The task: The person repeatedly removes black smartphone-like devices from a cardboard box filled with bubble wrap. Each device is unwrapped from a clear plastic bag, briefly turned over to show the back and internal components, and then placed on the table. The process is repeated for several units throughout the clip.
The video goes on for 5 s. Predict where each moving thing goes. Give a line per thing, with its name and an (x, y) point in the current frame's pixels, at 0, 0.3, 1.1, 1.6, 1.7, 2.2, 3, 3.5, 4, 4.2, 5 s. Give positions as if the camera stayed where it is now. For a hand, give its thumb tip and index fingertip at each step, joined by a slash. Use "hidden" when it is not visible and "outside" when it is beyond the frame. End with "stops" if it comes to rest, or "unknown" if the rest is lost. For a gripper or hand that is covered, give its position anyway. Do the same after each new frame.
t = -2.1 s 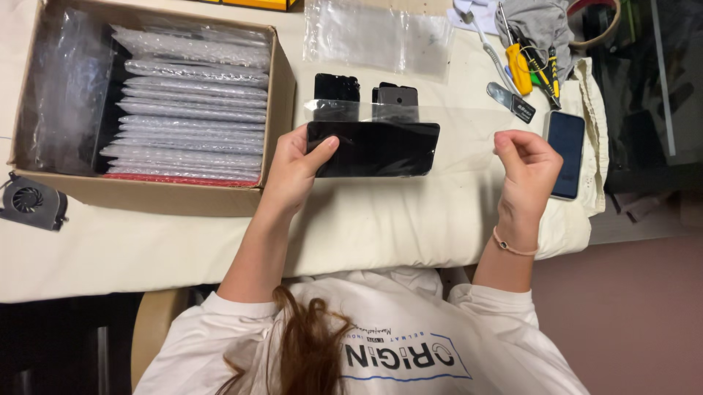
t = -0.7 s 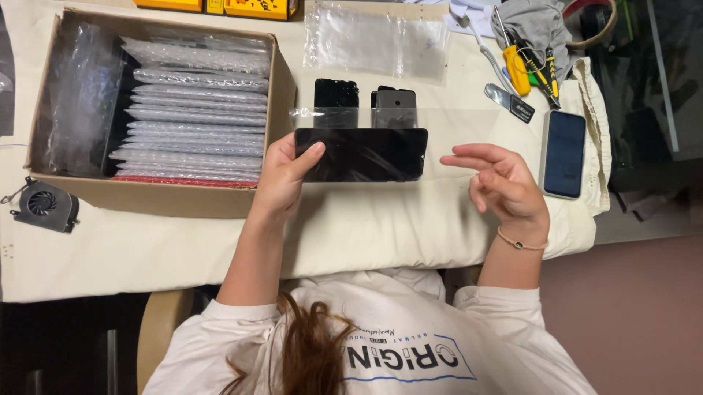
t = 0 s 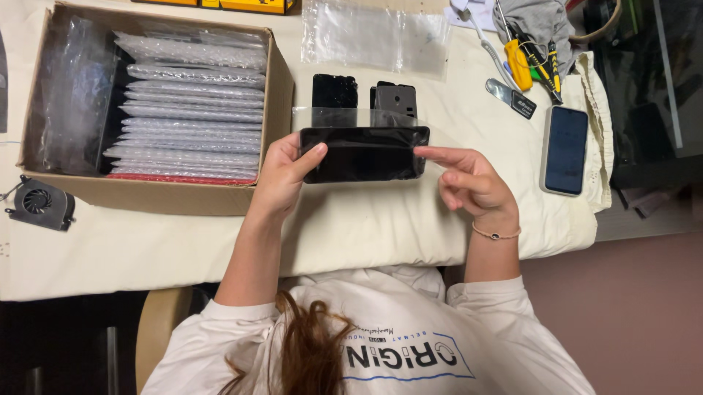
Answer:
black phone screen with loose backing: (365, 154) (386, 147) (400, 132) (401, 135) (400, 134) (395, 132) (395, 132) (395, 132) (394, 125) (398, 115) (428, 113)
clear plastic bag: (387, 146) (383, 145) (297, 137) (296, 129) (296, 128) (386, 174) (386, 29) (380, 26) stops
left hand: (323, 144)/(327, 137) (318, 145)/(327, 129) (233, 145)/(241, 122) (252, 152)/(251, 126) (258, 151)/(258, 125) (340, 158)/(377, 165) (331, 0)/(325, 7) outside (363, 106)/(352, 102) (357, 96)/(355, 92) (376, 118)/(372, 119)
right hand: (445, 178)/(422, 152) (471, 156)/(440, 136) (465, 143)/(442, 129) (444, 152)/(442, 133) (438, 152)/(439, 135) (412, 179)/(397, 150) (447, 47)/(450, 58) (451, 44)/(470, 44) (435, 124)/(441, 131) (444, 115)/(446, 120) (459, 127)/(454, 127)

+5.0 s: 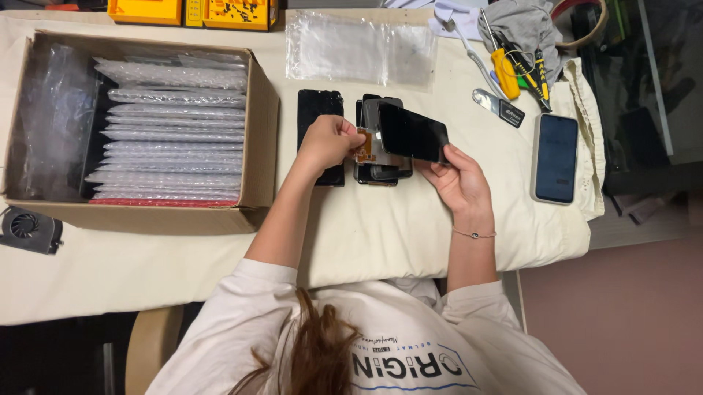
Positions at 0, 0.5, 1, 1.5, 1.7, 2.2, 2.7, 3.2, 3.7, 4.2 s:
black phone screen with loose backing: (413, 133) (406, 136) (409, 141) (389, 134) (385, 135) (382, 138) (380, 138) (379, 128) stops
left hand: (359, 141)/(356, 142) (343, 135)/(335, 114) (383, 164)/(386, 134) (370, 149)/(371, 146) (364, 146)/(363, 142) (365, 147)/(358, 138) (358, 146)/(362, 138) (126, 160)/(118, 147) (76, 169)/(81, 150) (123, 150)/(104, 139)
right hand: (444, 146)/(439, 146) (443, 134)/(437, 128) (435, 94)/(423, 97) (414, 116)/(408, 117) (402, 131)/(404, 130) (400, 138)/(406, 130) (399, 133)/(426, 113) (276, 186)/(269, 167) (211, 58)/(210, 57) (217, 53)/(216, 56)

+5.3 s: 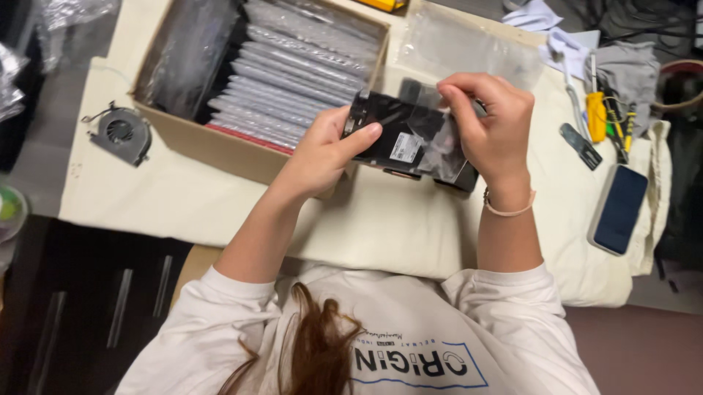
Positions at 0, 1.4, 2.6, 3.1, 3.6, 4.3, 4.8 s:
phone frame with metal plate: (404, 137) (431, 146) (450, 168) (464, 149) (456, 147) stops
clear plastic bag: (412, 132) (461, 151) (447, 164) (363, 95) (442, 130) (499, 69) (469, 61)
left hand: (380, 127)/(389, 127) (412, 139)/(416, 143) (404, 156)/(413, 151) (334, 115)/(343, 92) (445, 150)/(474, 115) (467, 33)/(469, 40) (435, 21)/(436, 24)
right hand: (444, 84)/(443, 90) (544, 178)/(561, 177) (525, 206)/(500, 179) (528, 174)/(504, 162) (512, 170)/(531, 149) (578, 74)/(570, 81) (537, 77)/(539, 74)

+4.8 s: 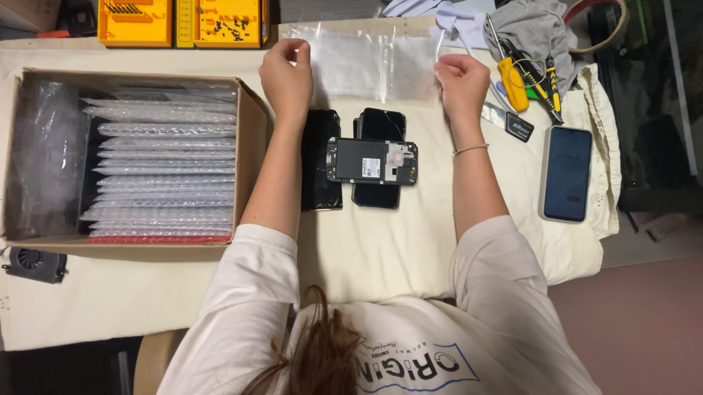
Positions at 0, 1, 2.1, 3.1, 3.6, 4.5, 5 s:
black phone screen with loose backing: (380, 137) (380, 137) (380, 137) (380, 137) (380, 137) (380, 137) (379, 166)
phone frame with metal plate: (372, 161) (372, 161) (371, 163) (383, 148) (372, 158) (312, 163) (317, 166)
clear plastic bag: (368, 66) (352, 86) stops
left hand: (303, 47)/(307, 47) (348, 115)/(332, 98) (350, 189)/(325, 157) (365, 198)/(376, 200) (346, 187)/(347, 178) (299, 183)/(283, 171) (318, 183)/(291, 171)
right hand: (436, 65)/(437, 62) (450, 71)/(452, 78) (404, 196)/(414, 149) (396, 174)/(388, 172) (386, 181)/(386, 181) (416, 162)/(413, 158) (391, 177)/(407, 155)

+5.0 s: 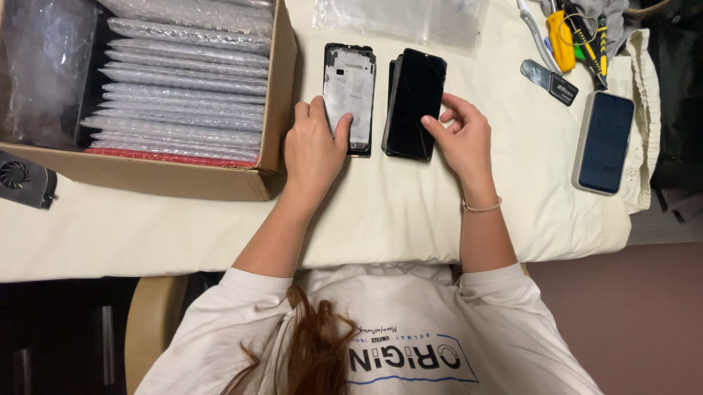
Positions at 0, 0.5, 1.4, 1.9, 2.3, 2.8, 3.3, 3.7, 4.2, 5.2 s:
black phone screen: hidden hidden hidden hidden hidden (362, 49) (358, 65) (375, 102) (370, 89) (395, 95)
clear plastic bag: hidden hidden hidden hidden hidden (352, 76) (386, 75) (410, 101) (402, 89) (386, 95)
left hand: (349, 118)/(319, 103) (370, 134)/(323, 97) (122, 63)/(82, 74) (95, 53)/(72, 48) outside (308, 79)/(301, 44) (327, 78)/(323, 71) (330, 92)/(344, 91) (317, 76)/(329, 74) (321, 87)/(336, 75)
right hand: (425, 121)/(443, 99) (437, 102)/(446, 90) (460, 96)/(454, 102) (454, 98)/(452, 100) (454, 97)/(449, 97) (515, 179)/(419, 101) (475, 84)/(476, 81) (493, 78)/(501, 81) (491, 80)/(480, 95) (478, 117)/(448, 90)

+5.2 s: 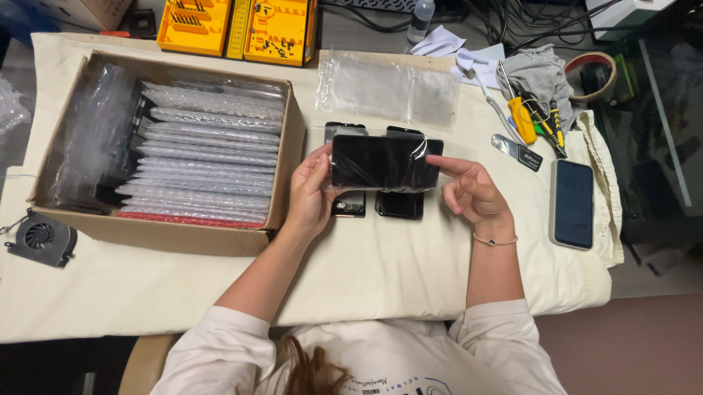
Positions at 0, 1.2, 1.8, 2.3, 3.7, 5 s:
black phone screen: (387, 161) (444, 147) (411, 159) (400, 165) (398, 162) (386, 159)
clear plastic bag: (379, 162) (375, 155) (327, 170) (327, 152) (391, 78) (384, 80)
left hand: (323, 156)/(335, 146) (324, 165)/(328, 134) (291, 199)/(276, 147) (313, 178)/(298, 124) (353, 75)/(345, 76) (348, 200)/(354, 194)
right hand: (459, 181)/(432, 158) (485, 152)/(497, 132) (450, 168)/(461, 146) (432, 175)/(445, 157) (440, 102)/(447, 103) (416, 124)/(414, 111)

